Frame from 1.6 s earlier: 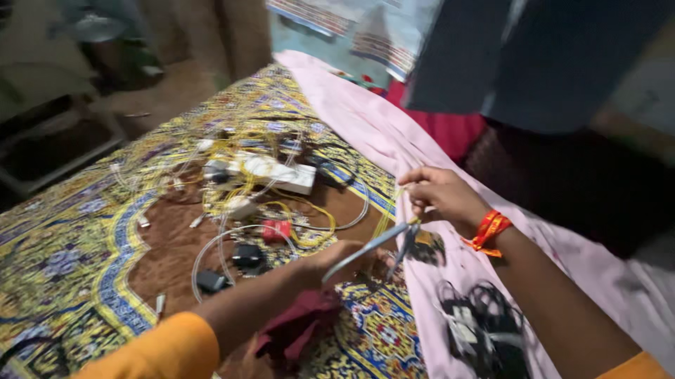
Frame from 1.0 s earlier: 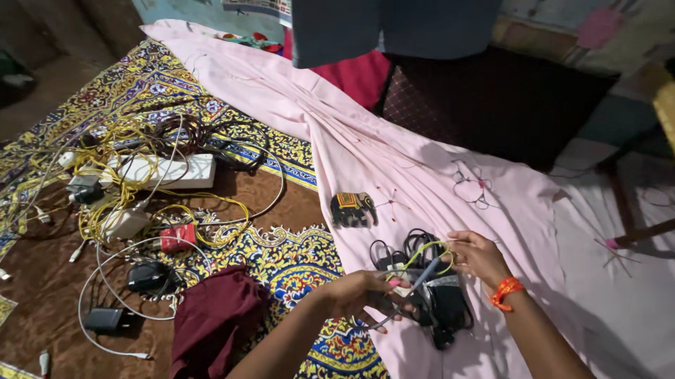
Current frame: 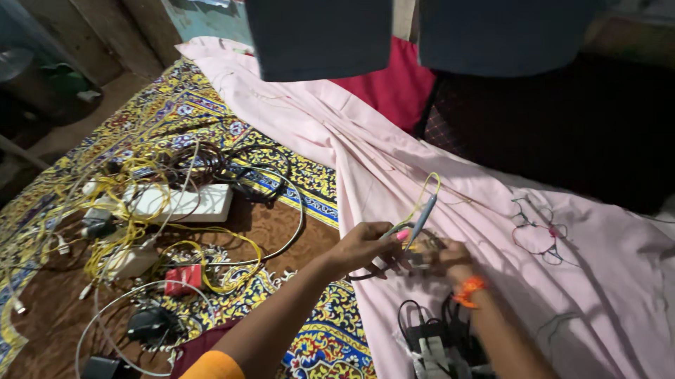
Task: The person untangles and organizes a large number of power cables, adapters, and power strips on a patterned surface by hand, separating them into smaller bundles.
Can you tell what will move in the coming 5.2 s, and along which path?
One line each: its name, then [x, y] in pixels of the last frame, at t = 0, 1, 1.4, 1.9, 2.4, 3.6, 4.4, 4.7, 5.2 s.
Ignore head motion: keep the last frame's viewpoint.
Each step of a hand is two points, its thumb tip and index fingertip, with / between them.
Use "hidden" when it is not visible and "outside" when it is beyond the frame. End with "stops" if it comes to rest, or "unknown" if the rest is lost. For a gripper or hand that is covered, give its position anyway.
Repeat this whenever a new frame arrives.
gray neckband earphones with yellow wires: [411, 226] [404, 250] [416, 247] [400, 244] stops
black and gold elephant ornament: [424, 251] [498, 254] [498, 254] [492, 247] [453, 146] hidden hidden hidden hidden
rounded black gadget: [153, 325] [153, 325] [153, 325] [153, 325] [153, 325] [153, 325] [153, 325] [151, 313] [150, 250]
looped white cable: [121, 298] [121, 298] [121, 298] [121, 298] [121, 298] [122, 301] [22, 309] [72, 296] outside
red charger: [184, 279] [184, 279] [184, 279] [184, 279] [184, 279] [190, 270] [147, 292] stops
left hand: [402, 236]/[404, 246] [387, 271]/[377, 238] [338, 332]/[345, 289] [346, 336]/[351, 281] [322, 268]/[323, 221] [108, 343]/[79, 320] outside outside/[9, 346] [49, 329]/[18, 303]
right hand: [425, 251]/[422, 246] [425, 264]/[419, 230] [388, 267]/[395, 241] [492, 250]/[524, 253] [478, 144]/[482, 146] [227, 277]/[207, 251] [196, 305]/[192, 302] [171, 321]/[157, 294] [170, 259]/[152, 230]

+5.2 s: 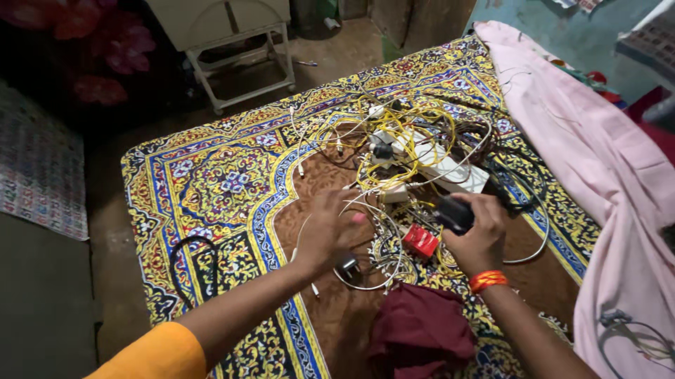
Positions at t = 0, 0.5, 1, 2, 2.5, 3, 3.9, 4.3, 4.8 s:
rounded black gadget: [455, 214] [384, 251] [405, 274] [394, 252] [395, 246] [394, 268] [394, 265] [440, 285] outside
maroon cloth: [422, 330] [407, 328] [451, 269] [416, 248] [413, 260] [424, 265] [419, 311] [426, 338] [426, 338]
left hand: [358, 222]/[352, 193] [400, 250]/[398, 252] [396, 252]/[417, 260] [391, 223]/[407, 230] [382, 223]/[417, 237] [391, 226]/[412, 249] [388, 227]/[397, 240] [436, 231]/[456, 266] [624, 261]/[593, 257]
right hand: [447, 225]/[455, 196] [426, 312]/[437, 291] [463, 290]/[466, 255] [403, 268]/[404, 249] [396, 264]/[414, 255] [414, 271]/[435, 252] [404, 300]/[418, 288] [430, 308]/[451, 255] [649, 284]/[662, 274]

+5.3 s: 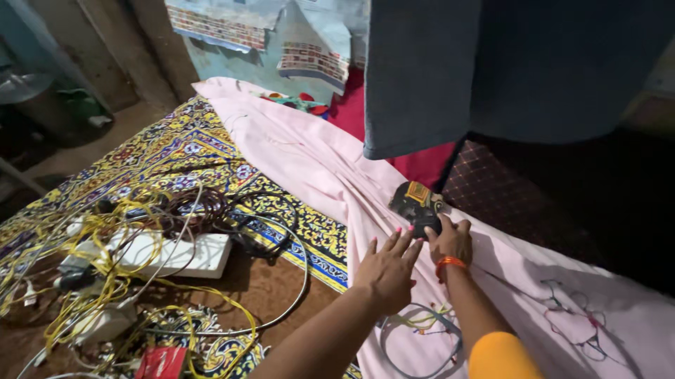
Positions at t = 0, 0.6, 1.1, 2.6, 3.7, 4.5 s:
rounded black gadget: [425, 223] [435, 213] stops
red charger: [161, 363] [161, 363] [161, 363] outside outside outside
white power strip: [171, 253] [171, 253] [171, 253] [171, 253] [171, 253] [99, 329]
tangle of yellow cables and plugs: [100, 268] [100, 268] [100, 268] [97, 265] [57, 329] [64, 320]
left hand: [412, 285]/[418, 238] [236, 308]/[260, 273] outside [113, 337]/[107, 316] outside outside/[46, 376]
right hand: [425, 232]/[440, 216] [276, 282]/[282, 260] outside [207, 324]/[209, 313] [224, 285]/[238, 263] [148, 341]/[157, 347]

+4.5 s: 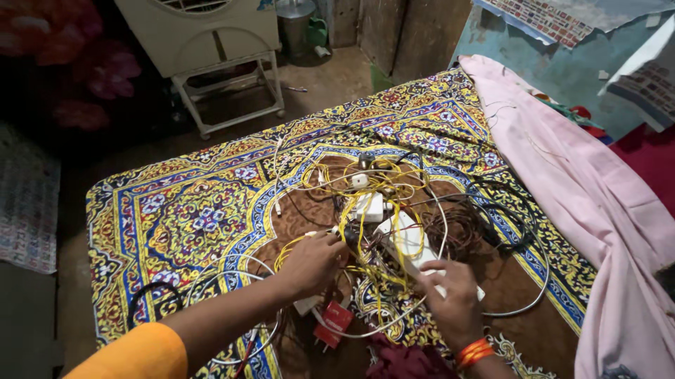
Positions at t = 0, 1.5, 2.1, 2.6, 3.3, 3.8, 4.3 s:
maroon cloth: [409, 361] outside outside outside outside outside outside
red charger: [333, 323] outside outside stops
white power strip: [422, 256] [415, 348] stops
tangle of yellow cables and plugs: [361, 223] [327, 269] stops
left hand: [345, 267]/[343, 257] outside outside [369, 286]/[381, 309] [387, 319]/[393, 334] [339, 341]/[336, 368] outside
right hand: [424, 280]/[424, 287] outside/[389, 372] [452, 331]/[454, 317] [517, 339]/[502, 332] [410, 343]/[424, 329] [484, 344]/[487, 328] [520, 351]/[525, 344]

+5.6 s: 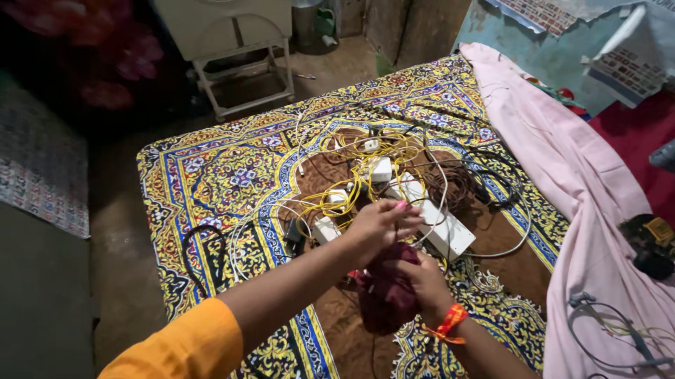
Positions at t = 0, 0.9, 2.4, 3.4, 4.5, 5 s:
maroon cloth: [388, 290] [389, 278] [404, 247] [391, 246] [421, 246] [410, 247]
thin black cable: [374, 347] [376, 332] [380, 315] stops
left hand: [401, 199]/[410, 208] [385, 249]/[386, 255] [384, 238]/[377, 241] [360, 240]/[356, 244] [344, 244]/[341, 245] [366, 228]/[356, 224]
right hand: [392, 260]/[387, 250] [399, 254]/[394, 249] [424, 218]/[413, 220] [421, 219]/[414, 215] [446, 214]/[440, 211] [415, 222]/[414, 219]

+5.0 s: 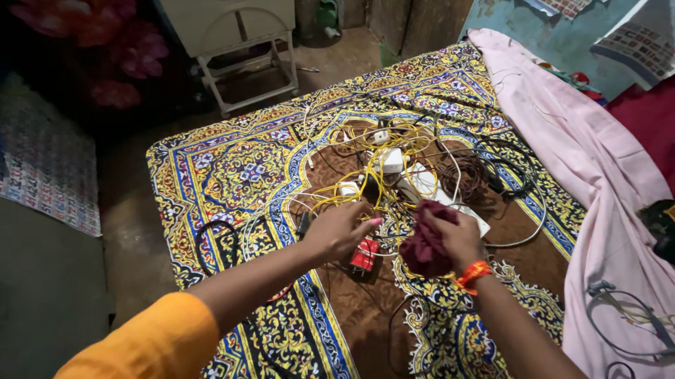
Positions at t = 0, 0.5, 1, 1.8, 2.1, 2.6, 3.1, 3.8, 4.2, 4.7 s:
maroon cloth: [427, 241] [451, 232] [475, 267] [511, 299] [516, 343] [613, 365] stops
thin black cable: [395, 311] [398, 310] [403, 312] [408, 310] [405, 311] [404, 324] [402, 331] [398, 330] [439, 305] [467, 246]
left hand: [379, 223]/[368, 220] [392, 216]/[386, 218] [451, 184]/[432, 190] [485, 213]/[465, 217] [490, 220]/[464, 231] [511, 328]/[505, 315] [316, 317]/[308, 316] [300, 356]/[298, 330] [429, 307]/[421, 285] [459, 238]/[456, 241]
right hand: [428, 215]/[426, 213] [465, 193]/[462, 190] [468, 223]/[466, 227] [464, 264]/[458, 259] [488, 316]/[488, 303] [510, 312]/[501, 313] [542, 378]/outside outside/[489, 370] [452, 308]/[450, 301] [487, 262]/[487, 255]

